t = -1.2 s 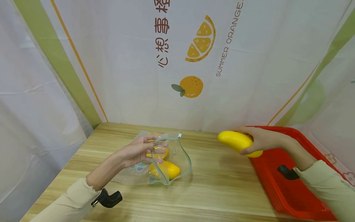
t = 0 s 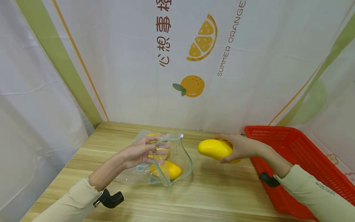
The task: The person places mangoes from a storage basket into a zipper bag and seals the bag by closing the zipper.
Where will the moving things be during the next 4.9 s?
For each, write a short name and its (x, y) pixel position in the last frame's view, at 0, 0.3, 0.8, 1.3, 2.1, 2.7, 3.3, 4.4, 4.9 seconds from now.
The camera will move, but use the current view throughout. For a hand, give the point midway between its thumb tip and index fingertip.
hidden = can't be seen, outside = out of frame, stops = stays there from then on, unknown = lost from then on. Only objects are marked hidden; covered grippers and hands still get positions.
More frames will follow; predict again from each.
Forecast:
clear zipper bag with green seal: (159, 160) (158, 161) (158, 159) (158, 159) (156, 156) (159, 154) (160, 155) (164, 156) (173, 146)
large yellow mango: (218, 150) (215, 150) (208, 149) (193, 152) (175, 160) (173, 155) (162, 153) (147, 164) (155, 164)
left hand: (160, 144) (159, 144) (159, 143) (158, 143) (157, 138) (156, 128) (158, 130) (162, 134) (157, 116)
right hand: (214, 152) (211, 152) (204, 151) (192, 154) (193, 146) (199, 150) (192, 153) (192, 160) (201, 125)

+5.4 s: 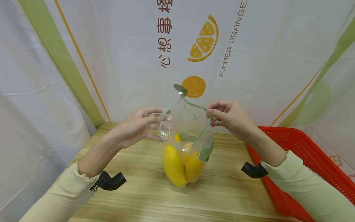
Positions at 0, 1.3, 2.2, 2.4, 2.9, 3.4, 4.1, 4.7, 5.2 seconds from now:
clear zipper bag with green seal: (186, 142) (190, 150) (182, 148) (181, 145) (180, 132) (181, 136) (183, 137) (184, 142) (185, 142)
large yellow mango: (174, 166) (177, 166) (178, 165) (178, 164) (182, 164) (185, 164) (185, 161) stops
left hand: (162, 117) (184, 109) (163, 108) (159, 108) (146, 96) (151, 105) (160, 108) (169, 114) (169, 117)
right hand: (204, 112) (201, 136) (211, 158) (215, 150) (230, 104) (227, 104) (207, 96) (174, 111) (170, 116)

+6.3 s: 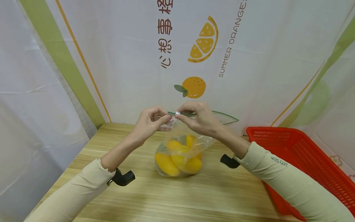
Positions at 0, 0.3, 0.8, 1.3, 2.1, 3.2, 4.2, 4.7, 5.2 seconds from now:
right hand: (173, 117) (174, 118) (173, 118) (175, 118) (177, 118) (176, 119) (179, 120) stops

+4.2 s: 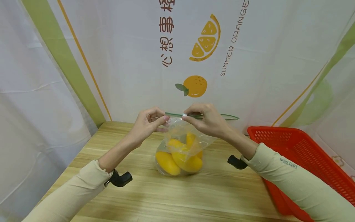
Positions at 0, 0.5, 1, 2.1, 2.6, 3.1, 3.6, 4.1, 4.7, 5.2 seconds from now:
right hand: (180, 119) (181, 119) (182, 119) (184, 120) (186, 120) (188, 120) (189, 120) (190, 120) (193, 121) (195, 121)

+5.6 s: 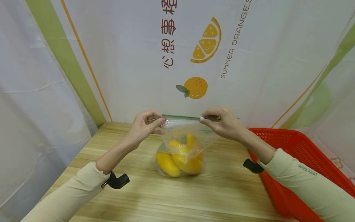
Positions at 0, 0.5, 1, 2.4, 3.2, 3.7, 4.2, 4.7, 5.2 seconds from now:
right hand: (198, 122) (199, 122) (201, 123) (207, 123) (209, 124) (211, 124) (213, 125) stops

